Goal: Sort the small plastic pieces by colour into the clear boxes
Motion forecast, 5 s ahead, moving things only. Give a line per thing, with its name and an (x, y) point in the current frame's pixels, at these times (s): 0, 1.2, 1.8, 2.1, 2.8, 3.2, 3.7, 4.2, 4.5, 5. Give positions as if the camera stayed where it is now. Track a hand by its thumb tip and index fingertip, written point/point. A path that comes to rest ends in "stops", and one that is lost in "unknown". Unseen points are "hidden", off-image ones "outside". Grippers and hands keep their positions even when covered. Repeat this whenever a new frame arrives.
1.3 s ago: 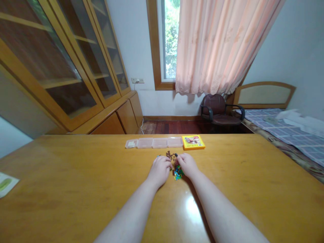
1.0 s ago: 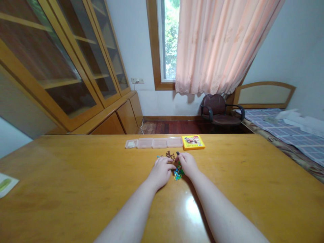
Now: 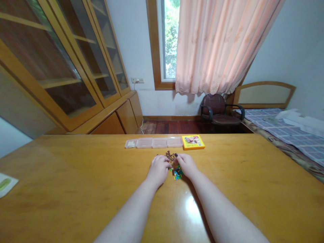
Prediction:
left hand: (167, 167)/(172, 169) (168, 167)/(174, 167) (171, 170)/(178, 171) (169, 169)/(176, 166) (170, 171)/(178, 165) (171, 172)/(180, 168) (169, 169)/(176, 168) (170, 170)/(177, 169) (171, 170)/(178, 172) (169, 169)/(177, 167)
right hand: (177, 157)/(175, 165) (177, 155)/(175, 164) (179, 153)/(177, 163) (180, 151)/(180, 164) (183, 151)/(181, 160) stops

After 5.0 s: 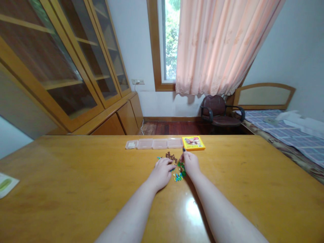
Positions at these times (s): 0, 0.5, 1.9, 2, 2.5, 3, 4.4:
left hand: (170, 170)/(177, 168) (167, 168)/(173, 165) (172, 174)/(181, 171) (174, 177)/(183, 173) (171, 174)/(179, 170) (169, 172)/(176, 164) (167, 167)/(172, 162)
right hand: (184, 152)/(181, 160) (184, 153)/(181, 161) (184, 153)/(181, 161) (184, 152)/(181, 160) (184, 153)/(181, 160) (184, 153)/(181, 160) (177, 156)/(174, 161)

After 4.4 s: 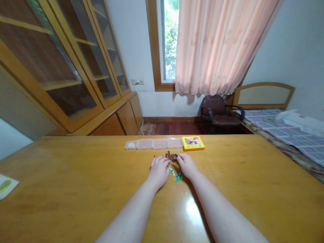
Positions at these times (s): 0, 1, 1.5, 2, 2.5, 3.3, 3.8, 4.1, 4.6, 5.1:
left hand: (167, 167)/(172, 162) (156, 160)/(159, 157) (157, 161)/(160, 157) (163, 166)/(170, 164) (166, 167)/(172, 168) (163, 166)/(167, 168) (164, 166)/(168, 164) (164, 166)/(168, 167) (162, 165)/(167, 163) (164, 166)/(168, 169)
right hand: (177, 156)/(174, 161) (170, 165)/(167, 172) (175, 158)/(173, 165) (175, 158)/(174, 166) (178, 156)/(176, 164) (172, 162)/(170, 170) (178, 155)/(175, 162) (172, 161)/(171, 171) (173, 160)/(171, 167) (175, 158)/(173, 166)

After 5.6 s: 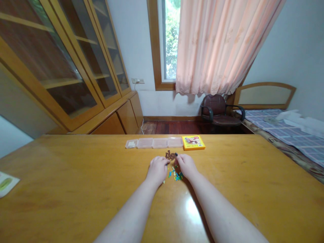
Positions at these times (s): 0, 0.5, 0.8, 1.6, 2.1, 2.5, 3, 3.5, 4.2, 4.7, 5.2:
left hand: (165, 165)/(170, 163) (158, 159)/(163, 155) (155, 158)/(160, 154) (157, 159)/(162, 155) (161, 163)/(167, 160) (165, 165)/(171, 166) (165, 166)/(171, 166) (163, 166)/(168, 164) (172, 173)/(180, 178) (171, 172)/(178, 177) (169, 170)/(178, 165)
right hand: (177, 155)/(176, 165) (171, 163)/(168, 173) (165, 169)/(161, 177) (161, 186)/(166, 185) (173, 159)/(170, 165) (171, 162)/(169, 170) (173, 161)/(172, 168) (177, 155)/(174, 163) (181, 153)/(177, 160) stops

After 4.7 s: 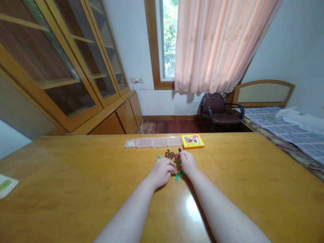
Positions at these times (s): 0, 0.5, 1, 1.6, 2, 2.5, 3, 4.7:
pile of green, blue, yellow and white plastic pieces: (178, 174) (178, 174) (178, 174) (178, 174) (178, 174) (178, 174) (178, 174) (163, 170)
left hand: (170, 171)/(178, 175) (169, 169)/(177, 164) (174, 171)/(179, 164) (173, 169)/(176, 168) (174, 171)/(178, 169) (175, 171)/(177, 172) (172, 168)/(174, 160) (181, 192)/(176, 172)
right hand: (181, 152)/(177, 159) (181, 152)/(177, 159) (181, 152)/(178, 159) (181, 152)/(178, 159) (178, 153)/(176, 161) (179, 151)/(179, 161) (184, 149)/(181, 157) (196, 145)/(191, 150)

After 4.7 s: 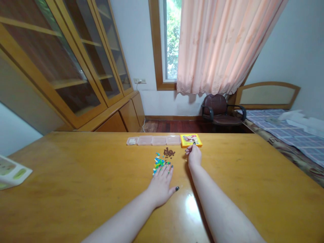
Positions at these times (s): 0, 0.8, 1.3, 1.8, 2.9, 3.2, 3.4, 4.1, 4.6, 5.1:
pile of small brown plastic pieces: (169, 153) (169, 153) (169, 153) (169, 153) (171, 151) (175, 153) (181, 154) (191, 161) (192, 160) (193, 153)
pile of green, blue, yellow and white plastic pieces: (160, 165) (153, 166) (152, 164) (150, 164) stops
left hand: (177, 187)/(174, 168) (175, 185)/(174, 169) (170, 183)/(168, 166) (170, 174)/(165, 160) (177, 155)/(169, 146) (181, 159)/(176, 148) (185, 166)/(183, 153) (185, 162)/(184, 149) (170, 167)/(174, 158) (172, 169)/(176, 165)
right hand: (193, 144)/(189, 149) (174, 151)/(171, 156) (172, 153)/(169, 157) (173, 153)/(171, 152) (186, 145)/(183, 145) (186, 145)/(183, 145) (190, 144)/(186, 145) (209, 149)/(203, 146) (181, 182)/(187, 167) (182, 161)/(188, 152)

